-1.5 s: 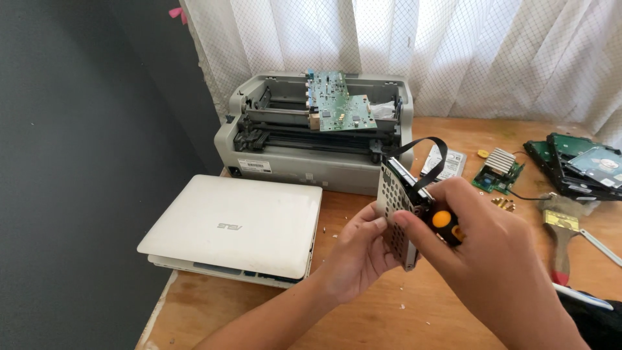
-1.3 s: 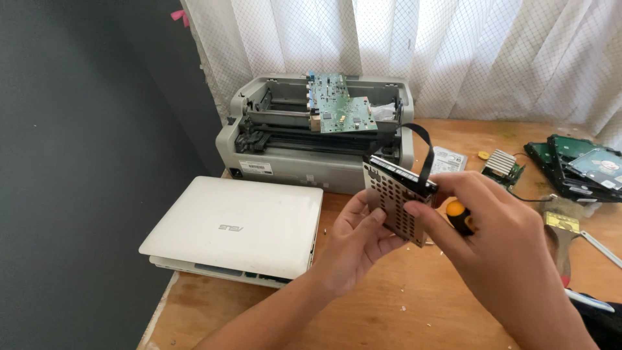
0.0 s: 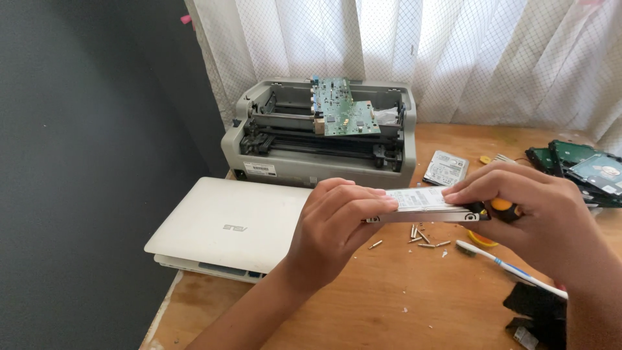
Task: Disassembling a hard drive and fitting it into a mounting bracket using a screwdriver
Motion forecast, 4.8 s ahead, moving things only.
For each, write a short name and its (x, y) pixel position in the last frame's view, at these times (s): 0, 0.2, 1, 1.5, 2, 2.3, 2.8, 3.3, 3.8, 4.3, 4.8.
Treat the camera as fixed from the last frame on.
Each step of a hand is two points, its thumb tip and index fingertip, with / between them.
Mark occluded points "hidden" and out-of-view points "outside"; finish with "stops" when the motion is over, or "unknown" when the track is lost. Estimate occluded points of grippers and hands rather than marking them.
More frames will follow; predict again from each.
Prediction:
hard drive in perforated metal bracket: (424, 205) (424, 206) (423, 212) (423, 210) (420, 212) (420, 209) (410, 211) (415, 220) (410, 226) (417, 218) (421, 222)
orange and black screwdriver: (500, 208) (499, 210) (502, 211) (500, 211) (499, 211) (496, 203) (498, 212) (492, 190) (494, 198) (510, 214) (507, 220)
left hand: (386, 215)/(391, 206) (385, 214)/(388, 209) (391, 217)/(391, 208) (380, 215)/(386, 190) (390, 224)/(397, 203) (391, 222)/(399, 200) (382, 219)/(389, 202) (373, 212)/(392, 202) (383, 220)/(385, 204) (386, 226)/(402, 211) (389, 232)/(406, 218)
right hand: (457, 223)/(455, 203) (457, 220)/(457, 207) (453, 237)/(459, 212) (446, 237)/(449, 206) (445, 226)/(454, 205) (446, 216)/(454, 198) (448, 224)/(448, 202) (450, 194)/(444, 186) (450, 206)/(436, 194) (463, 241)/(459, 213) (468, 242)/(465, 218)

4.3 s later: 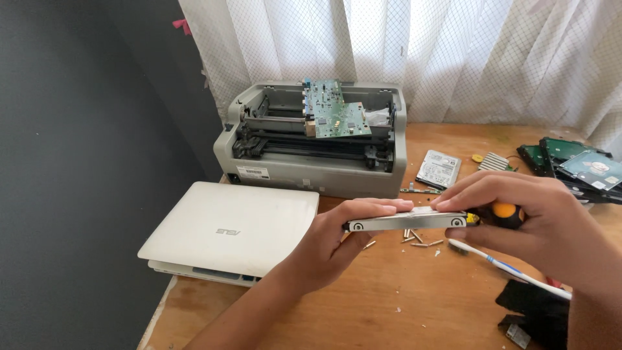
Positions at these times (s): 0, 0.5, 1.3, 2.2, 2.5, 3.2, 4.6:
hard drive in perforated metal bracket: (405, 220) (409, 223) (416, 227) (412, 233) (415, 232) (429, 305) (437, 300)
orange and black screwdriver: (498, 214) (495, 220) (496, 220) (492, 228) (494, 228) (489, 312) (552, 265)
left hand: (375, 228)/(390, 213) (378, 234)/(393, 220) (381, 241)/(393, 224) (379, 239)/(391, 231) (385, 241)/(397, 229) (399, 305)/(403, 295) (443, 305)/(444, 295)
right hand: (452, 242)/(447, 213) (457, 242)/(453, 218) (462, 241)/(453, 220) (457, 254)/(456, 234) (458, 255)/(458, 236) (458, 317)/(457, 307) (576, 273)/(585, 243)

